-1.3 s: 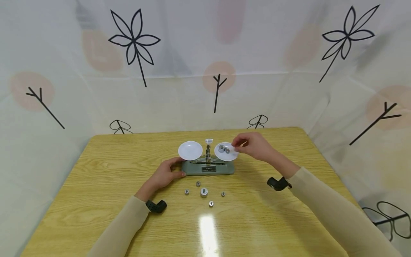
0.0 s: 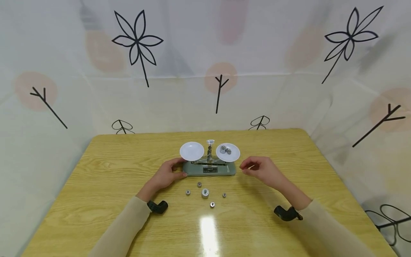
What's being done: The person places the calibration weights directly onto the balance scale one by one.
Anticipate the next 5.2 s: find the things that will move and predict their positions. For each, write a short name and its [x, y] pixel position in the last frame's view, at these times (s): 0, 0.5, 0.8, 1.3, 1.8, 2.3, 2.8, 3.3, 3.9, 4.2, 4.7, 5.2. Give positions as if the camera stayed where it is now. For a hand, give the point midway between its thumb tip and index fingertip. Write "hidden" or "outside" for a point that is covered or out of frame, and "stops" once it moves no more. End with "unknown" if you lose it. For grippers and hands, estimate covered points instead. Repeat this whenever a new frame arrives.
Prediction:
small steel calibration weight: [224, 195] [224, 195] [224, 195] [224, 195] [224, 195] [224, 195] [225, 195] [226, 195] [227, 192] [229, 190] [232, 183] [236, 176]
right hand: [248, 171] [242, 182] [238, 189] [232, 196] [229, 197] [230, 198] [229, 199] [230, 199] [232, 196] [234, 194] [237, 187] [242, 179]

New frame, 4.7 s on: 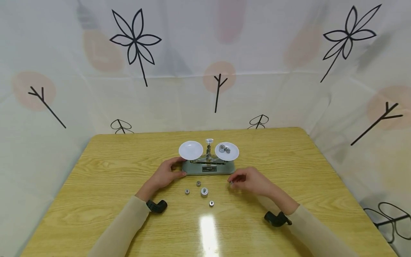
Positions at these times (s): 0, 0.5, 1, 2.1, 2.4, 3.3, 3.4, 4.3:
small steel calibration weight: [231, 182] [235, 175] [238, 169] [237, 154] [235, 152] [229, 151] [228, 151] [226, 154]
right hand: [236, 186] [241, 177] [243, 171] [243, 156] [241, 155] [236, 156] [236, 156] [233, 156]

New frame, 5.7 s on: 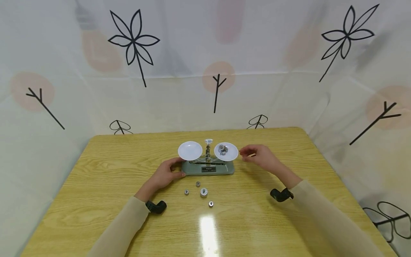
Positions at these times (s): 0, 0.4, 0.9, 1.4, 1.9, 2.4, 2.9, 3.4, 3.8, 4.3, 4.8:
left hand: [191, 167] [191, 167] [191, 167] [191, 167] [191, 167] [190, 167] [189, 173] [192, 186] [194, 192] stops
right hand: [247, 156] [243, 161] [236, 164] stops

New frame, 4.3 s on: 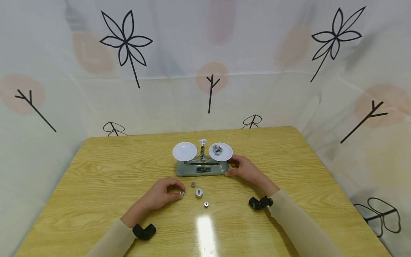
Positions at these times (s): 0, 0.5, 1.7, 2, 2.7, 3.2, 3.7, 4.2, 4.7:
small steel calibration weight: [182, 193] [182, 193] [180, 190] [180, 189] [178, 182] [175, 173] [172, 164] [174, 158] [177, 152]
left hand: [189, 194] [189, 195] [188, 192] [188, 192] [185, 184] [182, 175] [179, 167] [181, 160] [183, 155]

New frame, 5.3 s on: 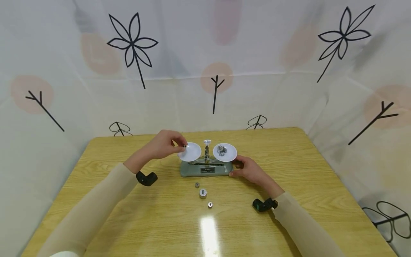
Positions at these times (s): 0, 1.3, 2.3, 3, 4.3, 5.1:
left hand: [191, 149] [194, 149] [190, 151] [189, 158] [197, 182] [201, 184]

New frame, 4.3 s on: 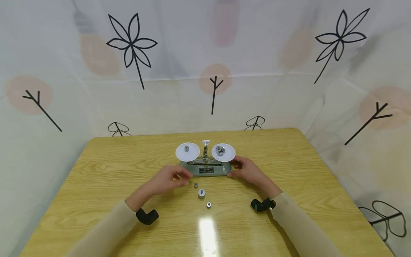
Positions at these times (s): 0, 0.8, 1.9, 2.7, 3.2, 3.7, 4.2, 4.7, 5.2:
small steel calibration weight: [196, 185] [196, 185] [196, 188] [196, 189] [194, 188] [192, 186] [188, 182] [184, 177] [179, 168]
left hand: [195, 182] [200, 184] [203, 191] [202, 192] [201, 192] [199, 190] [195, 186] [190, 181] [185, 171]

